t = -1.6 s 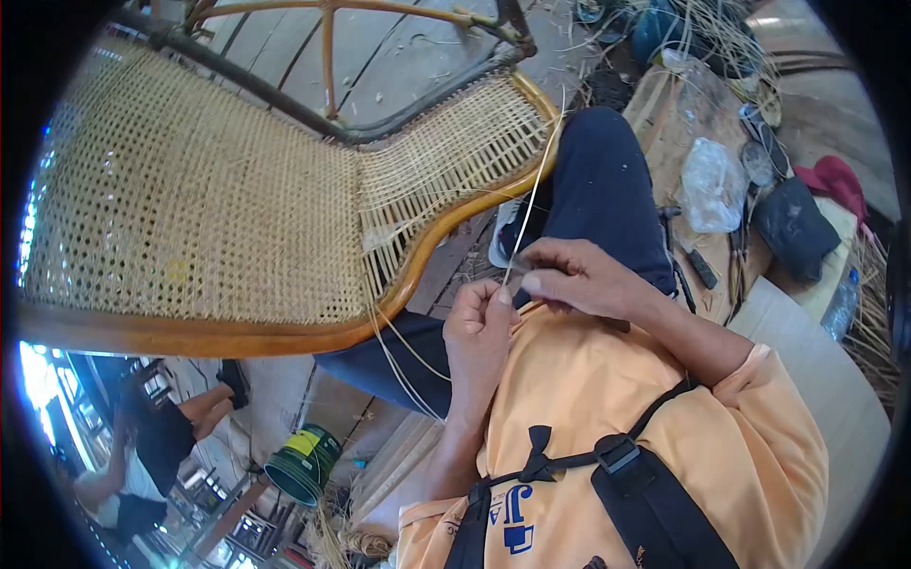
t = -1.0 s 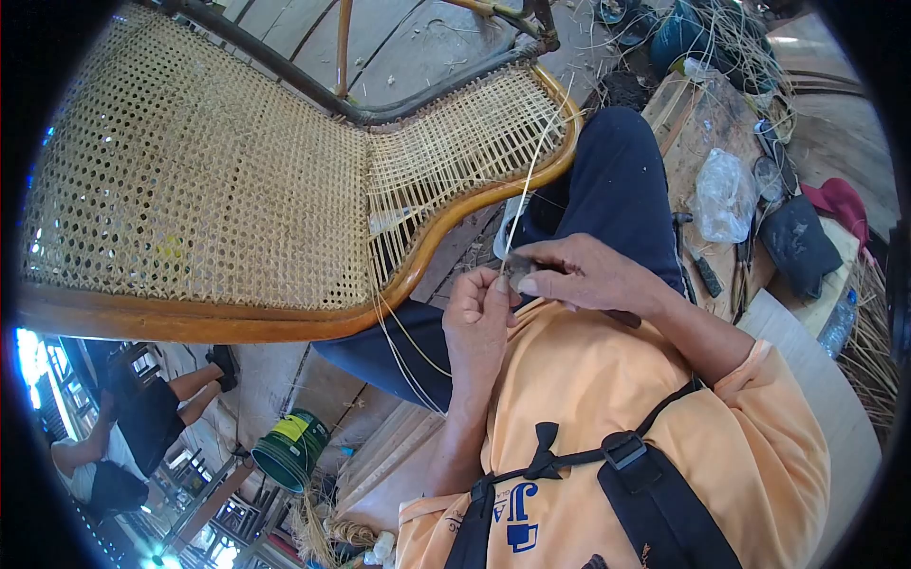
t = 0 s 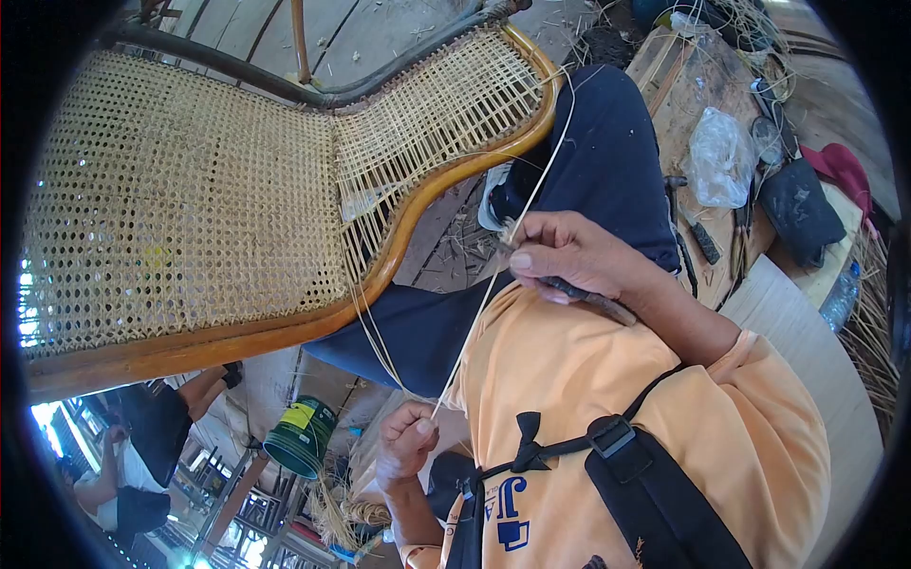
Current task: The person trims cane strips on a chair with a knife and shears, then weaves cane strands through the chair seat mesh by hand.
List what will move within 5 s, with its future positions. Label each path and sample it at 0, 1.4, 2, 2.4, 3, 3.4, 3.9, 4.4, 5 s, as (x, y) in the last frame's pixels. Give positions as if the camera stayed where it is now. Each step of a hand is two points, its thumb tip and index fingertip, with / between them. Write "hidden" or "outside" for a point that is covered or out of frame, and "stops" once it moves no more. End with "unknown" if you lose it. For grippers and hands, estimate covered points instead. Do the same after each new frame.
long thin cane strip: (491, 284) (518, 222) (504, 272) (498, 215) (576, 185) (442, 142) (537, 180) (522, 94) (457, 122)
dark-handled knife: (569, 289) (557, 275) (672, 123) (696, 212) (704, 281) stops
left hand: (423, 423)/(432, 422) (482, 319)/(489, 323) (418, 419)/(420, 416) (409, 374)/(411, 364) (518, 226)/(503, 214) (395, 213)/(395, 213) (520, 197)/(515, 193) (502, 128)/(497, 130) (374, 247)/(357, 228)
right hand: (515, 259)/(524, 271) (511, 269)/(511, 265) (647, 57)/(630, 68) (709, 177)/(713, 198) (650, 186)/(640, 162) unknown

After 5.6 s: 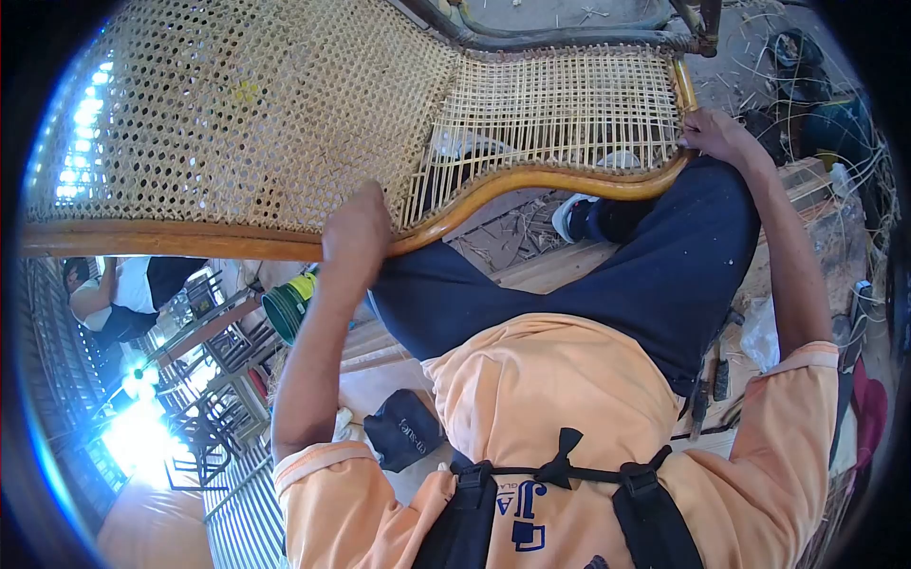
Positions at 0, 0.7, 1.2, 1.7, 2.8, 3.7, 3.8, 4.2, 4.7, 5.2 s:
long thin cane strip: (555, 151) (665, 141) (719, 145) (655, 138) (594, 141) (594, 143) (594, 144) (593, 141) (604, 141) (573, 144)
left hand: (370, 203)/(368, 204) (412, 152)/(411, 155) (425, 146)/(424, 148) (410, 155)/(406, 157) (681, 139)/(675, 135) (684, 140)/(684, 134) (684, 140)/(684, 133) (679, 148)/(677, 141) (686, 167)/(684, 164) (700, 173)/(690, 158)
right hand: (684, 140)/(691, 133) (804, 148)/(812, 144) unknown

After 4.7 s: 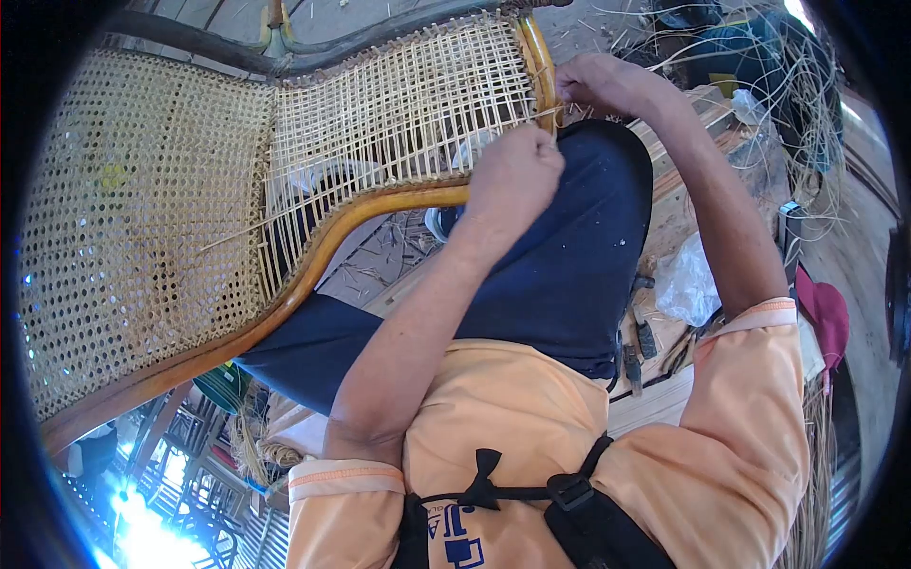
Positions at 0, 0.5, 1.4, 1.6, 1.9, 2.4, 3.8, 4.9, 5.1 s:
long thin cane strip: (441, 144) (410, 156) (406, 156) (371, 172) (366, 174) (390, 160) (342, 171) (360, 170) (361, 170)
left hand: (545, 150)/(542, 144) (560, 159)/(546, 140) (219, 253)/(222, 248) (220, 247)/(222, 242) (225, 252)/(227, 243) (259, 214)/(259, 224) (196, 231)/(209, 227) (224, 204)/(238, 203) (223, 206)/(237, 205)
right hand: (569, 94)/(567, 90) (562, 96)/(564, 89) (573, 95)/(573, 90) (571, 99)/(574, 94) (576, 97)/(577, 94) (578, 101)/(583, 97) (543, 102)/(548, 95) (556, 125)/(560, 115) (565, 115)/(573, 106)

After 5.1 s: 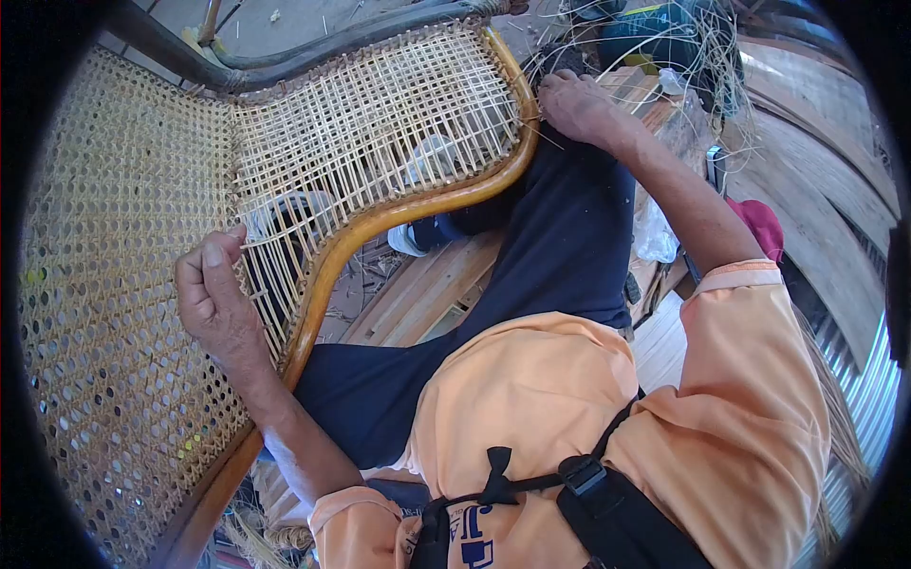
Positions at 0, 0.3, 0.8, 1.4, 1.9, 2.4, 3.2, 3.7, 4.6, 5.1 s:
long thin cane strip: (384, 178) (385, 178) (362, 188) (375, 176) (344, 193) (295, 243) (251, 283) (264, 291) (303, 227) (300, 222)
left hand: (208, 247)/(226, 244) (201, 254)/(222, 251) (192, 266)/(210, 256) (212, 252)/(227, 247) (166, 309)/(175, 290) (84, 437)/(100, 380) unknown
right hand: (549, 109)/(552, 101) (557, 101)/(553, 95) (521, 113)/(519, 108) (524, 98)/(524, 96) (444, 236)/(445, 226) (442, 232)/(445, 225) (439, 228)/(435, 219) (537, 87)/(536, 83) (537, 112)/(537, 111) (537, 101)/(535, 100)

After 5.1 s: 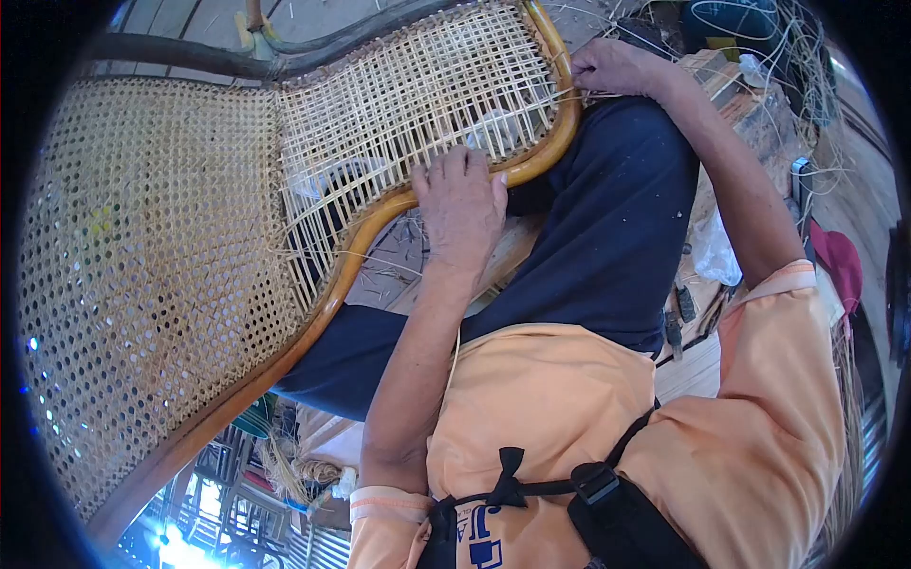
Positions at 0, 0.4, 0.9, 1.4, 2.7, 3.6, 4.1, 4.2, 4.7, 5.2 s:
long thin cane strip: (335, 196) (343, 192) (344, 189) (355, 183) (366, 183) (319, 212) (267, 248) (246, 295) (225, 342) (251, 365)
left hand: (499, 178)/(479, 148) (517, 157)/(493, 131) (522, 158)/(496, 127) (543, 148)/(520, 115) (559, 159)/(544, 116) (442, 311)/(417, 285) (299, 384)/(305, 371) (218, 456)/(228, 434) (192, 514)/(214, 501) (246, 554)/(264, 542)
right hand: (582, 80)/(582, 79) (573, 65)/(574, 61) (583, 79)/(585, 75) (578, 81)/(579, 77) (564, 31)/(558, 19) (567, 103)/(571, 97) (590, 86)/(595, 84) (587, 83)/(585, 77) (577, 57)/(581, 53) (342, 179)/(349, 172)

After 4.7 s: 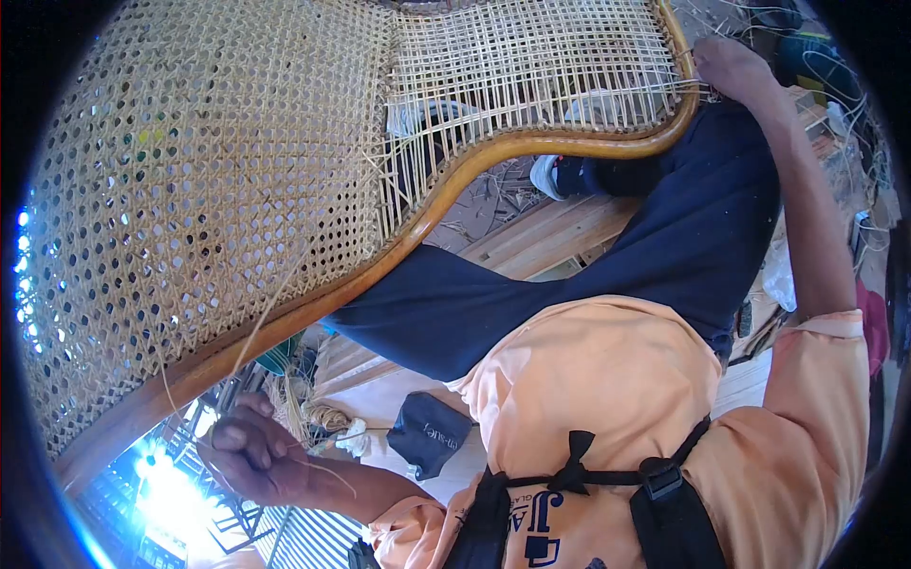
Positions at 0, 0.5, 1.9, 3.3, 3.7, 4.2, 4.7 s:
long thin cane strip: (313, 235) (323, 279) (291, 283) hidden (502, 144) (509, 238) (504, 275)
left hand: (205, 454)/(238, 441) (259, 508)/(281, 493) (201, 498)/(232, 489) unknown
right hand: (702, 59)/(704, 56) (460, 108)/(465, 104) (397, 132)/(386, 129) unknown

